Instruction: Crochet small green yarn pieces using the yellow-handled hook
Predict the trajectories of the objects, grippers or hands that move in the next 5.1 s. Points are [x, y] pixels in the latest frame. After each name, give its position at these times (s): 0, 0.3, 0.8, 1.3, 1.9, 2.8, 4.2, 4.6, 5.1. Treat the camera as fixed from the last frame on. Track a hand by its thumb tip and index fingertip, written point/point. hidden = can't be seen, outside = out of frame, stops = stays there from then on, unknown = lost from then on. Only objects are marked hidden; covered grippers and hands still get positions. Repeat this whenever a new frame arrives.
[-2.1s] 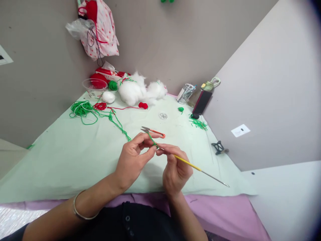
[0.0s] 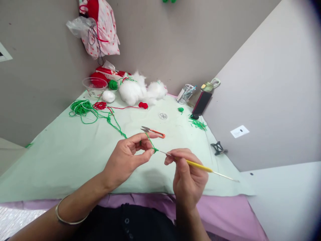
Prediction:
yellow-handled crochet hook: [197, 165] [189, 162] [188, 152] [188, 165] [186, 165] [196, 153] [194, 162] [189, 155] [187, 151]
small green crochet piece: [155, 150] [161, 156] [158, 155] [161, 151] [159, 149] [156, 152] [152, 152] [157, 150] [157, 151]
left hand: [156, 150]/[160, 142] [162, 155]/[165, 141] [161, 154]/[166, 140] [164, 150]/[163, 136] [161, 145]/[163, 137] [161, 147]/[162, 139] [158, 146]/[161, 138] [162, 153]/[160, 136] [161, 152]/[161, 137]
right hand: [179, 155]/[173, 154] [172, 154]/[166, 154] [181, 148]/[173, 150] [166, 155]/[161, 150] [170, 151]/[166, 147] [182, 147]/[176, 146] [173, 154]/[167, 150] [173, 149]/[167, 148] [175, 147]/[168, 148]

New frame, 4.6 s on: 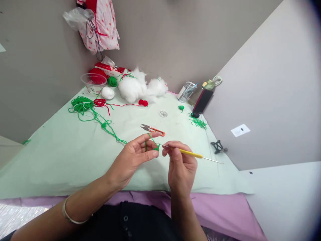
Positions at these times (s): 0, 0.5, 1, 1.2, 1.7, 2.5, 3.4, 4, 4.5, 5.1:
yellow-handled crochet hook: [190, 153] [187, 150] [196, 160] [191, 173] [189, 169] [182, 163] [189, 151] [164, 181] [183, 162] [189, 152]
left hand: [162, 151]/[161, 134] [161, 151]/[161, 135] [160, 150]/[161, 137] [159, 150]/[160, 140] [159, 146]/[161, 137] [162, 149]/[162, 135] [159, 151]/[162, 141] stops
right hand: [173, 148]/[167, 146] [175, 146]/[169, 146] [176, 154]/[168, 152] [171, 159]/[163, 156] [169, 156]/[163, 151] [163, 153]/[158, 148] [179, 149]/[170, 149] [161, 159]/[154, 153] [164, 153]/[158, 149] [174, 147]/[168, 147]

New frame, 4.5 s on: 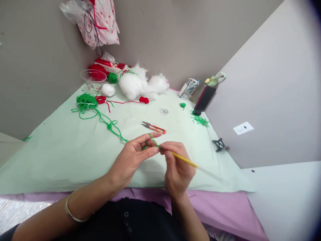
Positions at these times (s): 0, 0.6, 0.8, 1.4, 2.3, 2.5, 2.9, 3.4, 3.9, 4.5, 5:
yellow-handled crochet hook: [184, 159] [190, 149] [190, 147] [178, 173] [191, 153] [190, 149] [174, 177] [188, 152] [190, 157] [194, 151] [193, 155]
left hand: [161, 146]/[162, 135] [162, 147]/[163, 136] [160, 146]/[162, 138] [159, 144]/[161, 136] [162, 149]/[162, 137] [160, 147]/[161, 137] [160, 148]/[159, 134] [161, 148]/[162, 135] [156, 143]/[159, 137] [157, 144]/[157, 143] [158, 144]/[156, 145]
right hand: [164, 150]/[158, 146] [175, 144]/[168, 144] [180, 145]/[171, 146] [166, 153]/[160, 148] [173, 146]/[166, 145] [180, 146]/[170, 146] [160, 158]/[154, 152] [172, 146]/[165, 145] [175, 148]/[169, 145] [177, 146]/[172, 145] [176, 148]/[169, 146]

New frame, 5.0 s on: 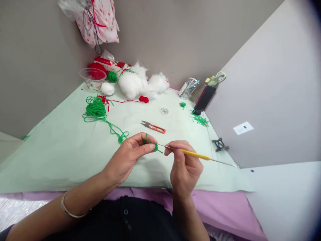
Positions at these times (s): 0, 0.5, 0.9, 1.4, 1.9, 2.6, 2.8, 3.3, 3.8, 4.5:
yellow-handled crochet hook: [194, 155] [192, 169] [193, 163] [189, 149] [178, 176] [177, 168] [190, 152] [189, 145] [169, 177] [191, 156]
left hand: [158, 143]/[156, 144] [158, 147]/[157, 147] [163, 151]/[161, 138] [161, 148]/[157, 128] [160, 149]/[156, 128] [159, 144]/[162, 135] [158, 143]/[160, 133] [159, 147]/[161, 135] [159, 145]/[160, 132] [160, 148]/[162, 130]
right hand: [176, 147]/[169, 146] [172, 155]/[165, 152] [175, 151]/[169, 148] [176, 146]/[168, 146] [161, 158]/[155, 151] [165, 152]/[161, 146] [173, 147]/[166, 145] [181, 143]/[172, 145] [163, 153]/[157, 148] [175, 149]/[168, 148]

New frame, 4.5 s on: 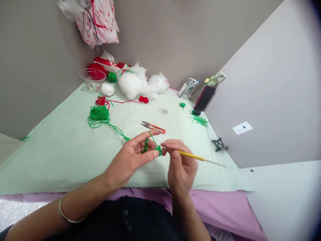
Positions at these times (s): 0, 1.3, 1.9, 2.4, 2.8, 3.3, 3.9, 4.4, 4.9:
yellow-handled crochet hook: [191, 156] [302, 95] [245, 123] [181, 137] [183, 134] [185, 131] stops
small green crochet piece: [159, 150] [280, 105] [238, 141] [187, 144] [188, 143] stops
loose green yarn bundle: [99, 114] [108, 101] [95, 97] [106, 94] [114, 93] [134, 96] [151, 104] [114, 92] [119, 114]
left hand: [160, 148]/[162, 131] [139, 117]/[139, 115] [105, 92]/[108, 91] [108, 88]/[108, 89] [114, 88]/[115, 89] [123, 103]/[124, 107] [119, 94]/[118, 84] [122, 92]/[124, 80] [131, 110]/[128, 118]
right hand: [175, 149]/[168, 148] [272, 93]/[250, 94] [241, 128]/[230, 125] [174, 133]/[172, 135] [142, 115]/[140, 107] [137, 94]/[139, 101] [155, 102]/[154, 109] [146, 130]/[146, 131] [186, 125]/[184, 127]

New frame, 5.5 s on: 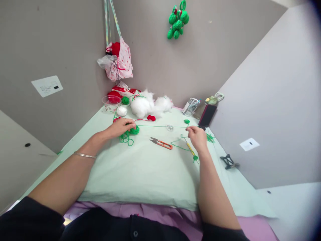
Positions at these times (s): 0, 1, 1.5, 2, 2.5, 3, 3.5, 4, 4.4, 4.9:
yellow-handled crochet hook: [191, 149] [191, 149] [191, 149] [191, 149] [191, 149] [191, 149] [191, 149] [185, 152] [175, 157] [180, 148]
small green crochet piece: [195, 158] [195, 158] [195, 158] [195, 158] [195, 158] [195, 158] [195, 158] [195, 158] [195, 158] [175, 160]
loose green yarn bundle: [130, 132] [142, 136] [123, 112] [114, 115] stops
orange thread snips: [161, 143] [161, 143] [161, 143] [161, 143] [161, 143] [163, 148] [204, 141] [212, 144] stops
left hand: [140, 127]/[138, 132] [145, 140]/[148, 131] [117, 107]/[118, 107] [151, 134]/[152, 127] [118, 115]/[120, 112] [157, 152]/[163, 143] [146, 137]/[144, 141] [154, 139]/[155, 141] [165, 152]/[166, 152] [165, 148]/[164, 148]
right hand: [183, 127]/[179, 129] [157, 134]/[156, 139] [175, 131]/[174, 135] [159, 134]/[157, 137] [182, 127]/[184, 125] [161, 153]/[160, 154] [204, 141]/[199, 140] [187, 155]/[182, 147] [176, 152]/[175, 148] [174, 149]/[173, 149]

